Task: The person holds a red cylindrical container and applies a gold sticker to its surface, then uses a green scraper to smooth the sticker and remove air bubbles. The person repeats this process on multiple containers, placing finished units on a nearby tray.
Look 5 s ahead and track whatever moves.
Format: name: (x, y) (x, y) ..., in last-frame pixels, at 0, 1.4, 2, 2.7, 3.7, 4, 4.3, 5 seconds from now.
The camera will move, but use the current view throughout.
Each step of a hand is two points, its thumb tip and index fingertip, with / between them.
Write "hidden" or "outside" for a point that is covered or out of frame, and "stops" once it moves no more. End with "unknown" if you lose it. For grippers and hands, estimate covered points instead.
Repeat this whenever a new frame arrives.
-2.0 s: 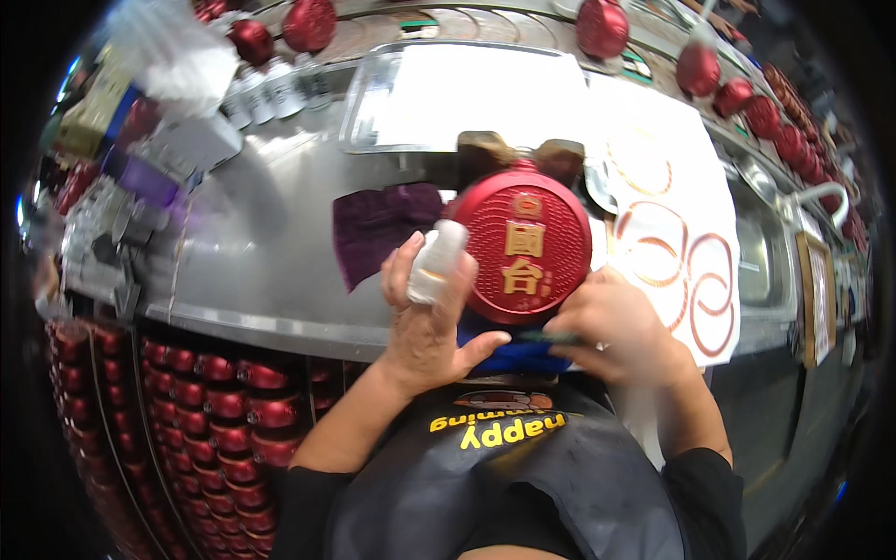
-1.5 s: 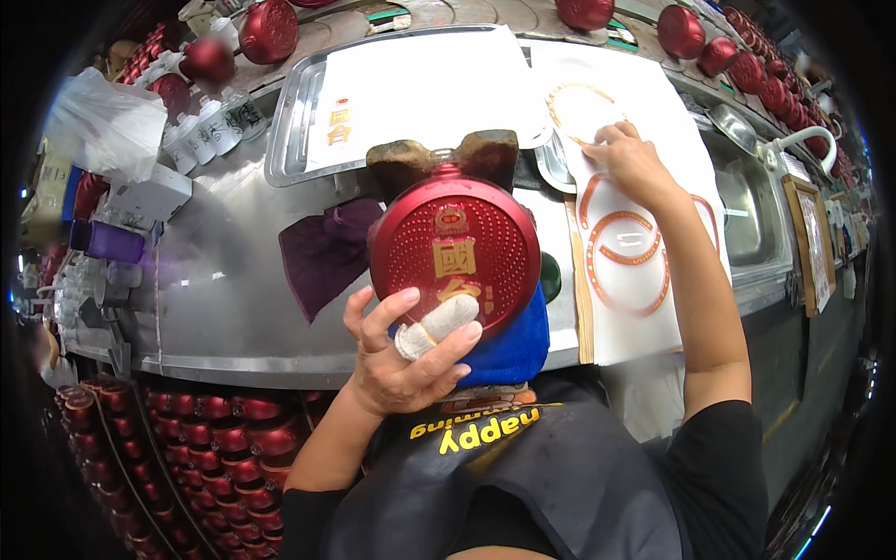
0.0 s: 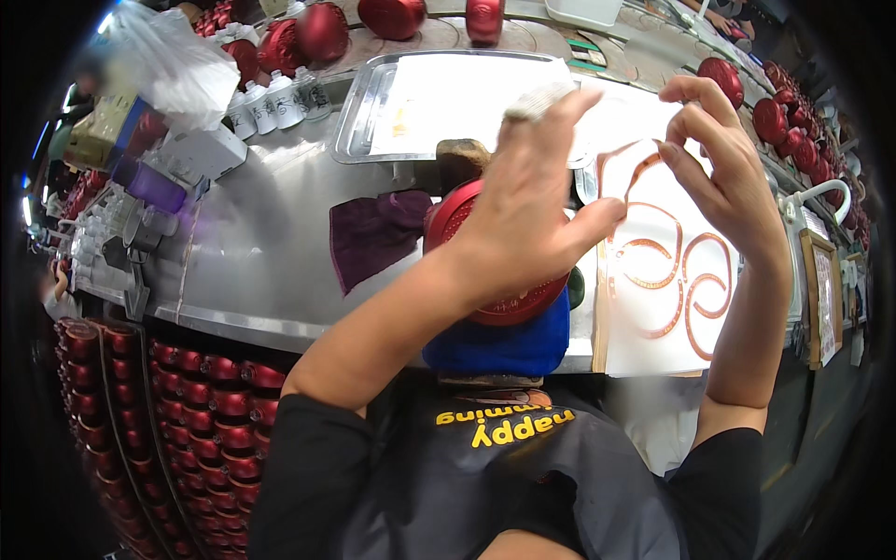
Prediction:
gold ring-shaped sticker: (624, 147) (495, 180) (494, 181) (494, 183) (466, 187) (447, 193) (438, 197) (420, 215)
left hand: (606, 209)/(592, 112) (474, 187)/(455, 191) (473, 190)/(454, 194) (474, 193)/(455, 195) (460, 193)/(435, 208) (450, 228)/(429, 239) (441, 235)/(437, 256) (453, 284)/(443, 288)
right hand: (667, 149)/(682, 147) (548, 220)/(532, 182) (555, 237)/(532, 190) (558, 235)/(534, 192) (525, 228)/(508, 185) (519, 227)/(495, 186) (516, 226)/(486, 184) (516, 224)/(476, 187)

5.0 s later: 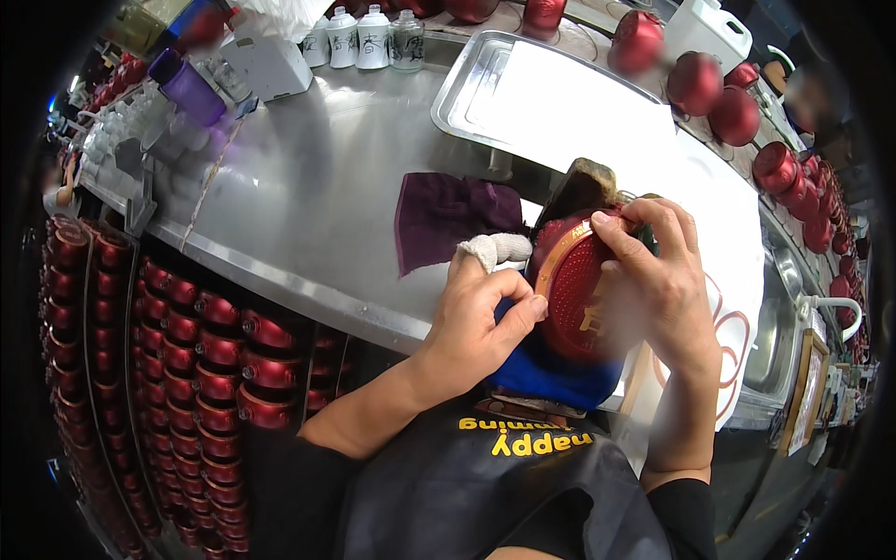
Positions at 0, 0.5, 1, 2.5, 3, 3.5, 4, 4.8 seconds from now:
gold ring-shaped sticker: (570, 239) (567, 239) (567, 242) (588, 226) stops
green scraper: hidden hidden hidden (616, 327) (597, 328) (597, 322) (589, 321) (581, 320)
left hand: (543, 305)/(527, 305) (544, 305)/(533, 309) (548, 307)/(528, 309) (548, 358)/(551, 291) (537, 339)/(538, 302) (532, 336)/(536, 306) (538, 327)/(537, 301) (530, 312)/(537, 299)
right hand: (616, 264)/(601, 219) (616, 261)/(601, 219) (614, 260)/(602, 219) (611, 331)/(621, 303) (593, 330)/(598, 303) (594, 324)/(600, 297) (586, 323)/(592, 296) (582, 323)/(587, 293)

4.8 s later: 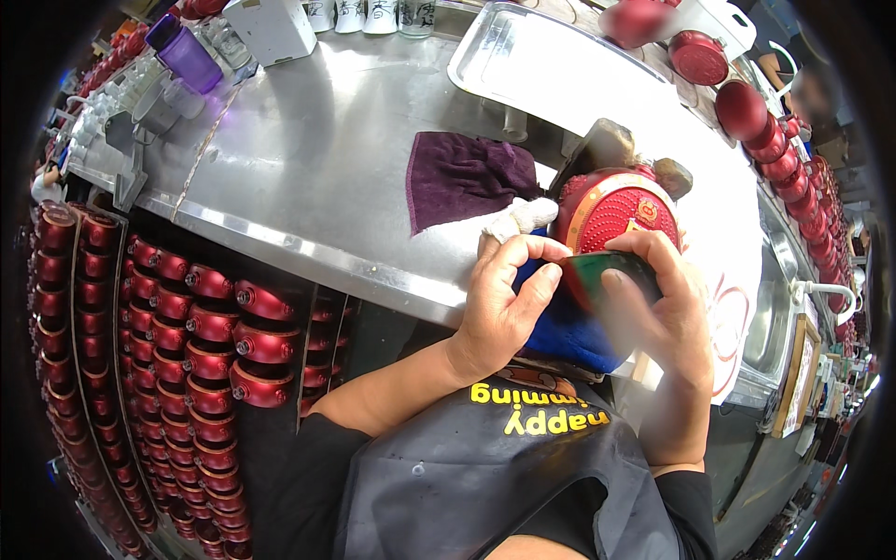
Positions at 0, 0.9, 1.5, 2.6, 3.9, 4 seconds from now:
gold ring-shaped sticker: (609, 183) (611, 183) (611, 183) (614, 183) (630, 182) (636, 183)
green scraper: (606, 276) (606, 285) (608, 284) (635, 281) (691, 292) (700, 283)
left hand: (552, 269)/(559, 257) (550, 281)/(558, 262) (549, 281)/(559, 264) (547, 303)/(565, 263) (574, 276)/(552, 192) (585, 297)/(578, 198)
right hand: (607, 279)/(613, 248) (605, 289)/(610, 259) (606, 285)/(613, 255) (630, 282)/(640, 254) (690, 278)/(694, 250) (701, 272)/(701, 244)

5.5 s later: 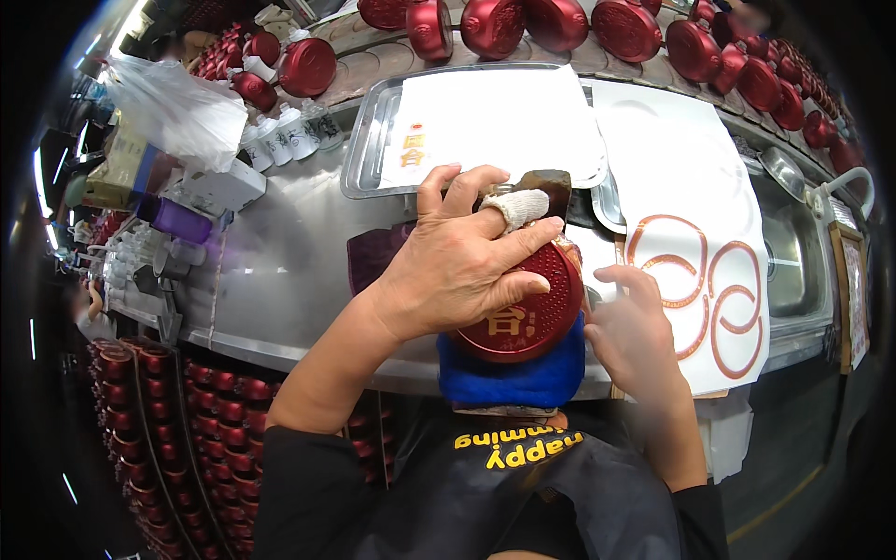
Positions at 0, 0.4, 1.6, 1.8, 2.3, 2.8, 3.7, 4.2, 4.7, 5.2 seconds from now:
gold ring-shaped sticker: (566, 248) (566, 249) (505, 217) stops
left hand: (546, 288)/(548, 225) (550, 288)/(550, 224) (571, 360)/(585, 310) (564, 397)/(577, 358) (534, 357)/(525, 348) (526, 359)/(521, 351) (508, 358)/(503, 341) (496, 362)/(489, 361) (551, 341)/(509, 280) (552, 347)/(510, 281)
right hand: (587, 333)/(600, 322) (584, 351)/(594, 340) (609, 330)/(621, 277) (613, 321)/(619, 270) (596, 318)/(573, 274) (594, 323)/(572, 282) (587, 350)/(560, 313) (586, 355)/(554, 319) (564, 326)/(594, 260) (550, 328)/(577, 255)

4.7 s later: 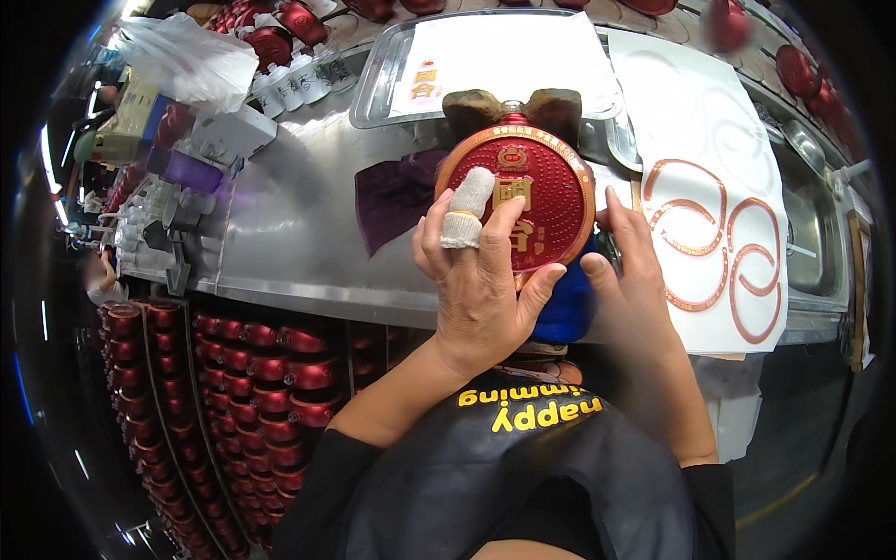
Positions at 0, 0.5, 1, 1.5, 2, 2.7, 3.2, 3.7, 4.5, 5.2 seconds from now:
gold ring-shaped sticker: (515, 132) (517, 131) (516, 132) (514, 131) (506, 131) (500, 132) (492, 133) (492, 134) (493, 133) (468, 138)
left hand: (563, 270)/(519, 198) (564, 277)/(519, 199) (552, 274)/(509, 198) (504, 282)/(452, 233) (476, 280)/(475, 274) (492, 258)/(469, 259) (491, 264)/(448, 217) (503, 261)/(449, 204) (484, 262)/(454, 195) (483, 262)/(459, 240)
right hand: (577, 257)/(610, 192) (563, 257)/(592, 186) (559, 261)/(591, 183) (548, 270)/(592, 182) (548, 274)/(602, 188) (551, 270)/(596, 184) (557, 267)/(600, 194) (560, 267)/(601, 195) (565, 266)/(607, 200) (562, 266)/(602, 207)

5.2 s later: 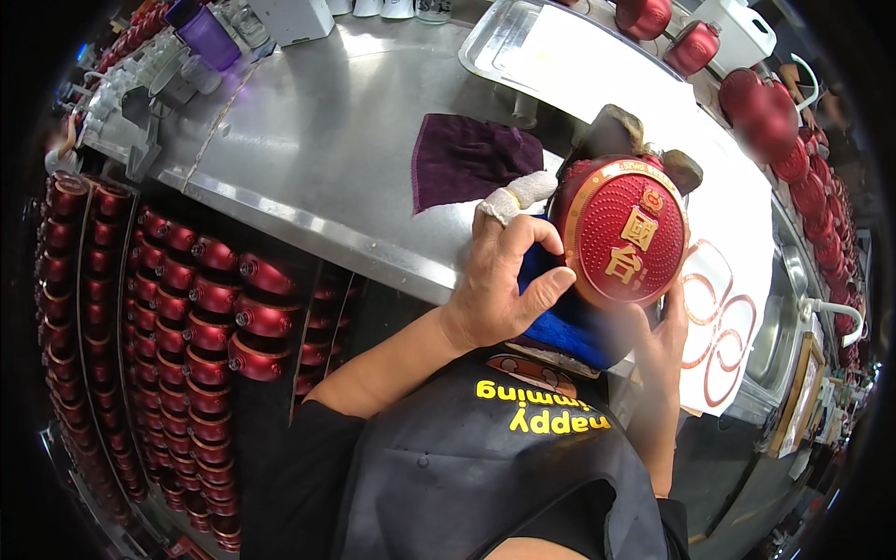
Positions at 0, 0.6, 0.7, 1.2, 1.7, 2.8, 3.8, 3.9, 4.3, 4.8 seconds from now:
round red bottle with gold characters: (624, 230) (625, 230) (625, 230) (625, 230) (624, 229) (623, 230) (642, 233) (642, 233) (642, 233) (618, 227)
green scraper: hidden hidden hidden hidden hidden hidden (687, 203) (698, 211) (699, 304) (612, 326)
left hand: (568, 273)/(551, 241) (570, 266)/(557, 252) (570, 266)/(558, 252) (575, 277)/(541, 211) (586, 380)/(602, 309) (574, 358)/(604, 299) (611, 276)/(600, 167) (637, 249)/(637, 160) (613, 360)/(654, 318) (564, 294)/(532, 177)
right hand: (621, 300)/(652, 258) (622, 301)/(658, 253) (622, 300)/(658, 252) (622, 300)/(658, 253) (623, 300)/(658, 255) (622, 300)/(658, 248) (683, 200)/(690, 176) (697, 204)/(703, 180) (704, 291)/(708, 279) (623, 336)/(627, 326)

